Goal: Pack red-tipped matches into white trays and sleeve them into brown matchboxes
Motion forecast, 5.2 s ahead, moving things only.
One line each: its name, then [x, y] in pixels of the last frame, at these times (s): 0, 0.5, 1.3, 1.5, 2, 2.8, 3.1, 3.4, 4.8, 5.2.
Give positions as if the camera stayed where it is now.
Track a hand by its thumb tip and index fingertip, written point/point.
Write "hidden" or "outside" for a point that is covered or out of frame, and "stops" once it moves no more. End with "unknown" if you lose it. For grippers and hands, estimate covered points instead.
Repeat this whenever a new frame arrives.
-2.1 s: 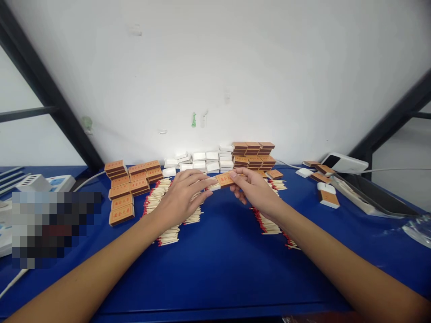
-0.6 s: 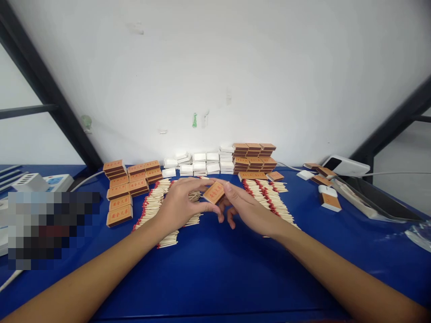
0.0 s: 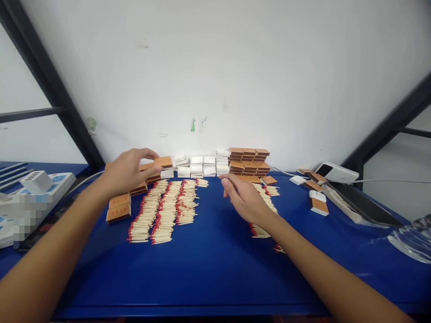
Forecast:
brown matchbox sleeve: [162, 162] [137, 160] [135, 165] stops
left hand: [164, 168]/[158, 162] [134, 163]/[130, 158] [141, 172]/[138, 160] [142, 174]/[140, 161] [141, 174]/[139, 162] [140, 174]/[138, 162] [136, 171]/[131, 155] unknown
right hand: [223, 180]/[218, 182] [219, 183]/[223, 197] [217, 186]/[228, 200] [217, 187]/[227, 200] [217, 188]/[227, 200] [216, 191]/[223, 202] [216, 192]/[220, 201] [216, 194]/[218, 201] [218, 194]/[218, 199] [223, 191]/[222, 194]

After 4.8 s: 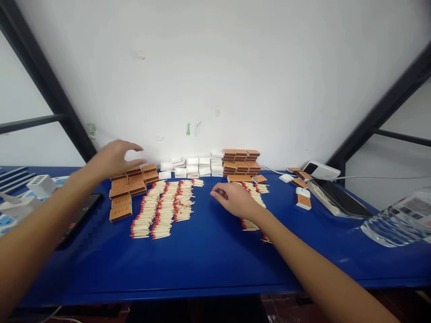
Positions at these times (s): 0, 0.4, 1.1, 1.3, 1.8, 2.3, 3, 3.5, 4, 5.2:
white matchbox tray: hidden hidden [194, 165] [192, 166] [208, 216] [208, 216] [215, 232] [212, 221] [211, 221] [217, 227]
red-tipped matches: hidden hidden hidden hidden hidden hidden [270, 240] [212, 215] [210, 221] [216, 229]
left hand: [149, 160]/[142, 150] [192, 180]/[192, 178] [194, 174]/[193, 171] [191, 171]/[188, 172] [204, 218]/[205, 210] [207, 222]/[212, 206] [212, 239]/[217, 220] [210, 230]/[216, 204] [208, 230]/[216, 202] [214, 237]/[221, 209]
right hand: [213, 193]/[213, 197] [217, 190]/[216, 193] [222, 183]/[223, 187] [222, 183]/[222, 187] [226, 181]/[226, 185] [239, 194]/[249, 198] [271, 239]/[276, 246] [217, 217]/[221, 223] [220, 216]/[221, 220] [248, 231]/[253, 236]

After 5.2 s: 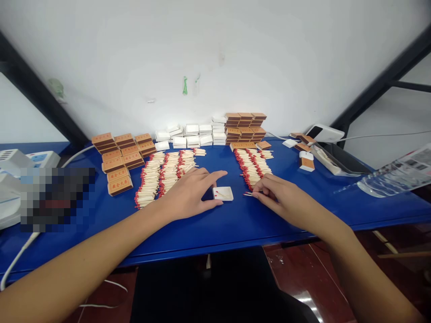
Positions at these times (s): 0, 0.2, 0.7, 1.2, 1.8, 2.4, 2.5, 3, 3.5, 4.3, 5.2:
red-tipped matches: [249, 195] [249, 195] [238, 189] [224, 191] hidden hidden hidden hidden hidden hidden hidden
left hand: [221, 202]/[227, 175] [221, 202]/[226, 174] [221, 203]/[228, 175] [223, 200]/[229, 181] [223, 202]/[219, 199] [223, 202]/[227, 190] [224, 202]/[228, 186] [223, 202]/[231, 177] stops
right hand: [254, 193]/[259, 198] [250, 195]/[255, 197] [241, 190]/[244, 193] [256, 183]/[258, 188] [262, 191]/[262, 193] [262, 191]/[264, 195] [261, 191]/[264, 195] [233, 190]/[234, 193] [263, 194]/[262, 197] [260, 189]/[259, 193] [261, 189]/[258, 190]

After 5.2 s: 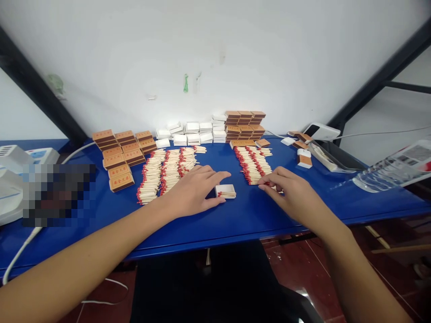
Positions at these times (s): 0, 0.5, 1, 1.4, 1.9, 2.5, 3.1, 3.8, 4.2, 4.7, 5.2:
right hand: [261, 185]/[259, 186] [260, 184]/[258, 186] [261, 186]/[261, 190] [260, 186]/[259, 189] [232, 189]/[233, 192] [234, 190]/[235, 194] [260, 185]/[259, 186] [258, 185]/[255, 185] [258, 185]/[257, 186] [232, 189]/[233, 192] [263, 174]/[258, 174]

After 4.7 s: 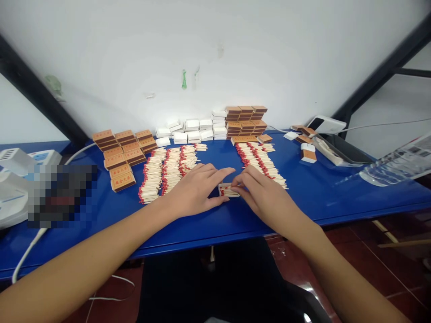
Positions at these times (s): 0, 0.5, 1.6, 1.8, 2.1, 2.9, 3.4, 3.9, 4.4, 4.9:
red-tipped matches: hidden hidden hidden hidden [265, 182] [255, 184] [255, 184] [255, 185] [255, 185] [233, 188]
left hand: [228, 198]/[234, 173] [224, 192]/[229, 178] [231, 196]/[234, 173] [230, 195]/[234, 183] [232, 195]/[232, 190] [232, 197]/[235, 176] [230, 194]/[234, 173] [231, 198]/[237, 175] stops
right hand: [233, 187]/[234, 190] [264, 171]/[260, 171] [236, 184]/[235, 186] [264, 169]/[258, 168] [265, 181]/[262, 180] [258, 182]/[256, 181] [258, 183]/[257, 183] [258, 183]/[259, 184] [258, 183]/[257, 185] [241, 185]/[238, 186]

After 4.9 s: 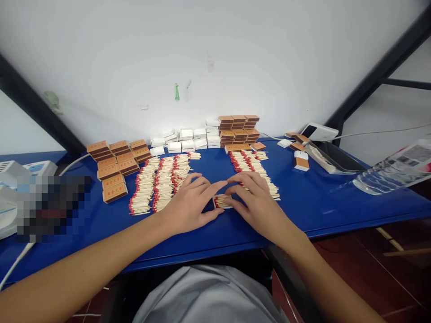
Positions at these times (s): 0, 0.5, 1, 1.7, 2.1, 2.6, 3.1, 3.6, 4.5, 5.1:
red-tipped matches: hidden hidden hidden hidden [250, 192] [248, 194] [248, 196] [248, 196] [226, 205] [225, 206]
left hand: [223, 208]/[228, 185] [222, 208]/[228, 185] [222, 209]/[228, 185] [223, 210]/[228, 192] [224, 211]/[222, 204] [225, 215]/[228, 203] [224, 213]/[226, 203] [224, 213]/[229, 191] [223, 214]/[218, 204] [224, 214]/[220, 204]
right hand: [232, 195]/[229, 196] [252, 191]/[250, 192] [249, 192]/[250, 193] [250, 191]/[247, 191] [254, 192]/[251, 191] [252, 193]/[251, 193] [252, 194]/[252, 195] [253, 195]/[252, 197] [235, 204]/[234, 207] [241, 196]/[237, 197]

